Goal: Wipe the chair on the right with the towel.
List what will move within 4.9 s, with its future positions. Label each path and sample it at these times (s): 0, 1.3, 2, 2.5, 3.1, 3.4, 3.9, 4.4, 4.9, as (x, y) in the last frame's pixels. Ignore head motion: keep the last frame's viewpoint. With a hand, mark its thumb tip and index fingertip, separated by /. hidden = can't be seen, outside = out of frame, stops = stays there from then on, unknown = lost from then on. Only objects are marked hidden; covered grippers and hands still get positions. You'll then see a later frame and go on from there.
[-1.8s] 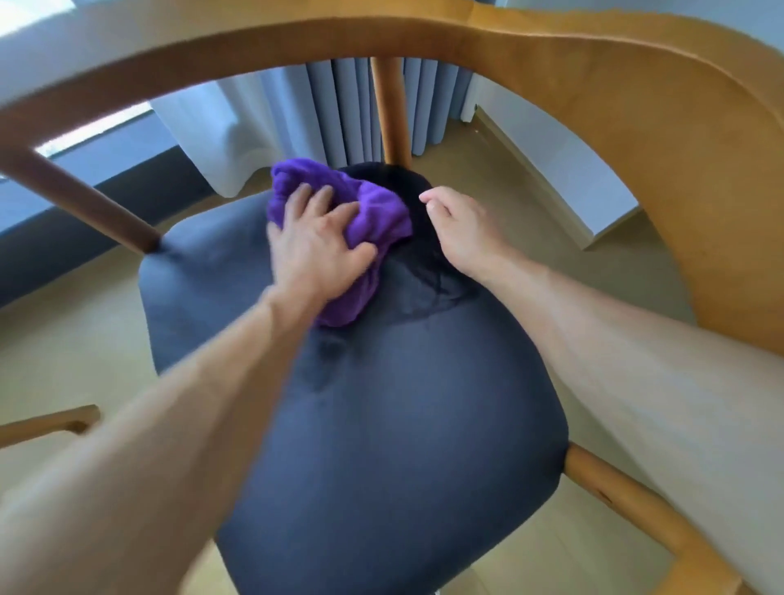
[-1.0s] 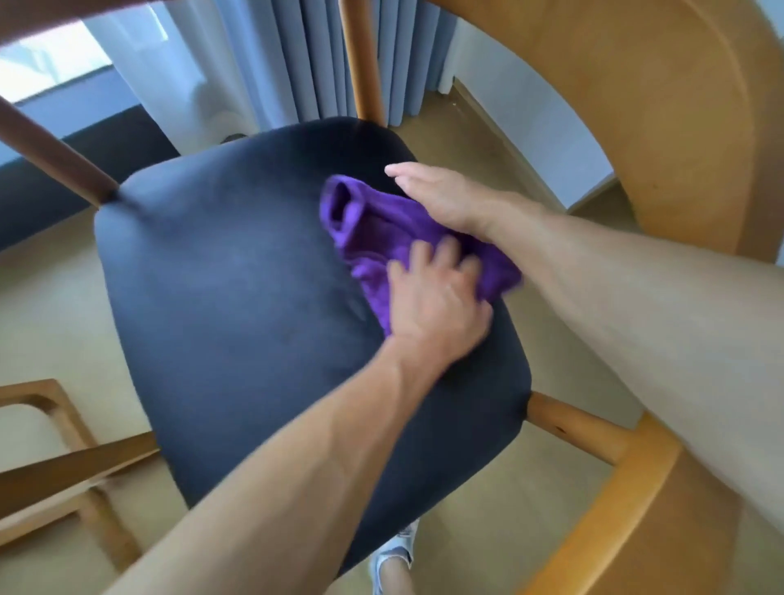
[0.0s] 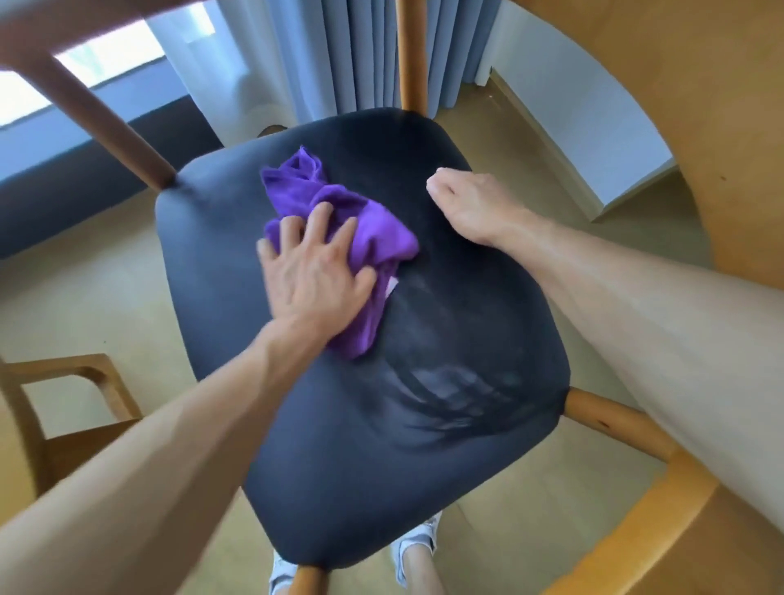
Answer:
purple towel: (341, 248) (401, 449) (399, 459) (232, 272) (333, 304) (345, 289) (437, 194) (283, 216) (200, 197)
left hand: (364, 272)/(348, 236) (375, 537)/(393, 532) (423, 529)/(427, 506) (259, 287)/(248, 272) (251, 326)/(256, 285) (225, 266)/(220, 244) (241, 227)/(236, 214) (190, 244)/(215, 205) (160, 327)/(162, 296)
right hand: (436, 182)/(439, 210) (465, 311)/(438, 252) (386, 275)/(386, 262) (389, 285)/(388, 268) (335, 295)/(362, 229) (276, 321)/(315, 252) (431, 202)/(443, 150) (268, 259)/(258, 203) (157, 232)/(158, 192)

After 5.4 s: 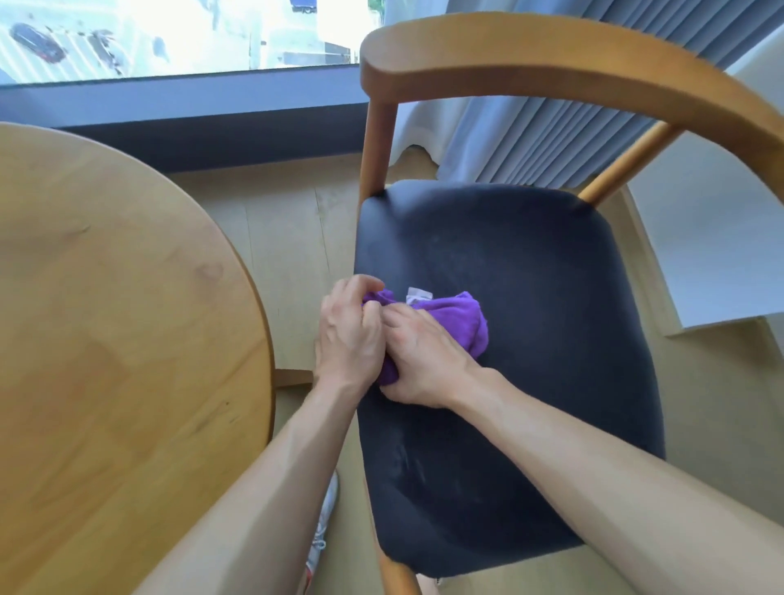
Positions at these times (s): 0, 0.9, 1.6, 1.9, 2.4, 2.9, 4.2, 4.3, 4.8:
purple towel: (431, 329) (411, 394) (426, 391) (417, 276) (418, 506) (431, 293) (523, 198) (557, 213) (602, 236)
left hand: (368, 301)/(384, 295) (418, 416)/(407, 376) (423, 396)/(419, 360) (428, 295)/(416, 268) (411, 557)/(434, 561) (463, 320)/(454, 284) (565, 207)/(566, 192) (588, 230)/(595, 218) (597, 231)/(625, 215)
right hand: (383, 376)/(365, 339) (445, 349)/(461, 293) (484, 340)/(470, 294) (512, 341)/(489, 293) (480, 348)/(483, 297) (543, 343)/(528, 293) (567, 362)/(576, 315) (573, 359)/(580, 309) (687, 371)/(685, 349)

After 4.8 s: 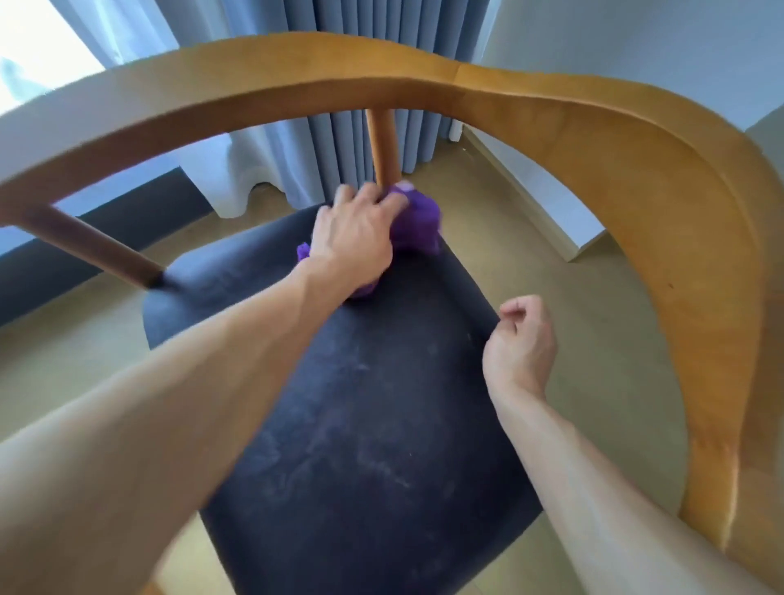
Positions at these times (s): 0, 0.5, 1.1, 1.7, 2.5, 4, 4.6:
purple towel: (386, 233) (456, 397) (493, 530) (434, 445) (468, 461) (190, 365) (297, 295)
left hand: (375, 233)/(399, 203) (452, 425)/(479, 414) outside (456, 489)/(470, 468) (484, 503)/(514, 492) (144, 364)/(131, 337) (267, 271)/(291, 246)
right hand: (515, 334)/(506, 312) (499, 322)/(470, 301) (470, 310)/(460, 327) (468, 321)/(467, 331) (464, 338)/(454, 342) (440, 380)/(451, 336) (458, 374)/(456, 328)

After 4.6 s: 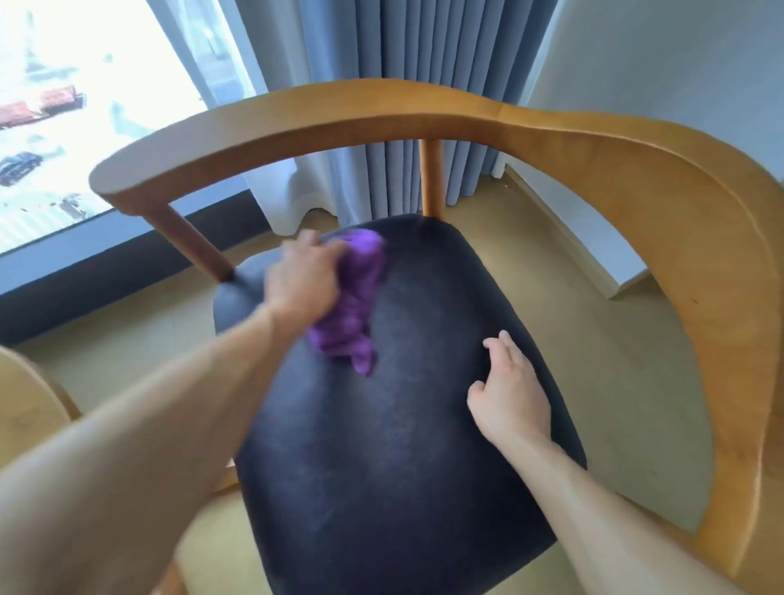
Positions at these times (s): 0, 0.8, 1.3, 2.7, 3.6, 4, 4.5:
purple towel: (345, 294) (337, 299) (278, 322) (190, 238) (432, 171) (434, 172) (406, 248)
left hand: (323, 270)/(345, 252) (324, 317)/(347, 288) (245, 319)/(244, 295) (159, 252)/(164, 221) (402, 155)/(417, 147) (400, 160)/(412, 153) (394, 250)/(413, 230)
right hand: (488, 380)/(488, 338) (479, 380)/(488, 336) (341, 317)/(329, 312) (209, 245)/(199, 207) (451, 158)/(447, 141) (457, 154)/(462, 133) (415, 246)/(415, 225)

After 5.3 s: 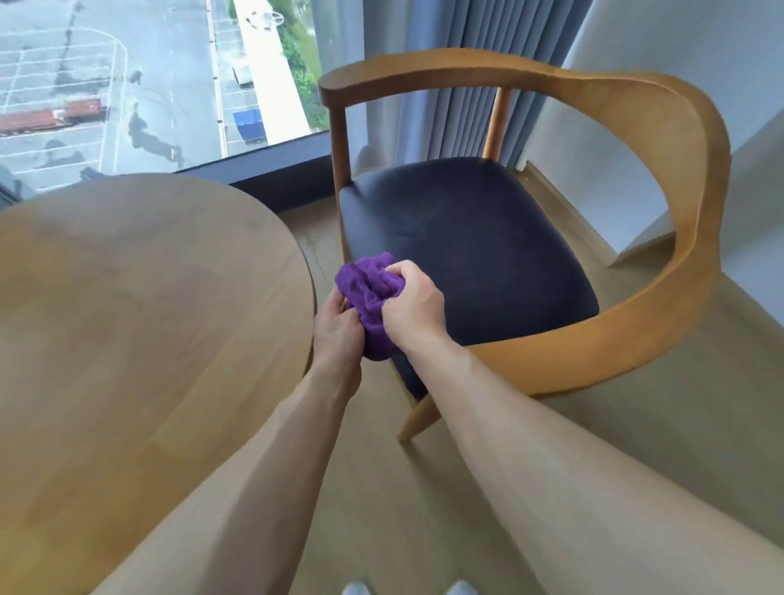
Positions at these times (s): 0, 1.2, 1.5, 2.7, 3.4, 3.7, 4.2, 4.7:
purple towel: (371, 301) (447, 399) (522, 429) (629, 321) (734, 373) (764, 356) (605, 372) (545, 383)
left hand: (374, 313)/(380, 278) (435, 404)/(441, 386) (504, 441)/(502, 424) (612, 318)/(613, 308) (715, 383)/(720, 342) (734, 348)/(720, 319) (563, 298)/(547, 318) (553, 316)/(519, 320)
right hand: (387, 298)/(382, 278) (454, 419)/(459, 374) (541, 446)/(539, 404) (642, 327)/(627, 295) (764, 386)/(741, 347) outside/(777, 316) (620, 385)/(673, 385) (589, 387)/(582, 388)

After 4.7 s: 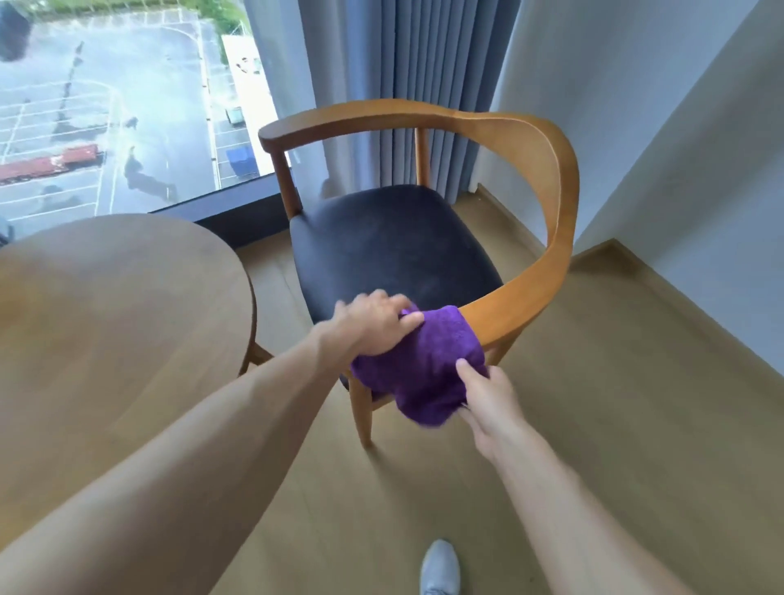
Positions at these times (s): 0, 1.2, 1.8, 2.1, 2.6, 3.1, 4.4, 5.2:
purple towel: (424, 363) (395, 356) (491, 327) (526, 301) (532, 293) (559, 174) (499, 142) (382, 120)
left hand: (421, 309)/(407, 316) (405, 331)/(379, 334) (513, 290)/(480, 299) (546, 274)/(521, 286) (544, 264)/(521, 277) (555, 156)/(560, 174) (479, 118)/(471, 141) (362, 109)/(352, 135)
right hand: (453, 363)/(458, 367) (402, 346)/(407, 376) (514, 306)/(503, 335) (549, 284)/(542, 315) (552, 273)/(549, 297) (567, 162)/(565, 169) (482, 118)/(480, 140) (361, 108)/(364, 112)

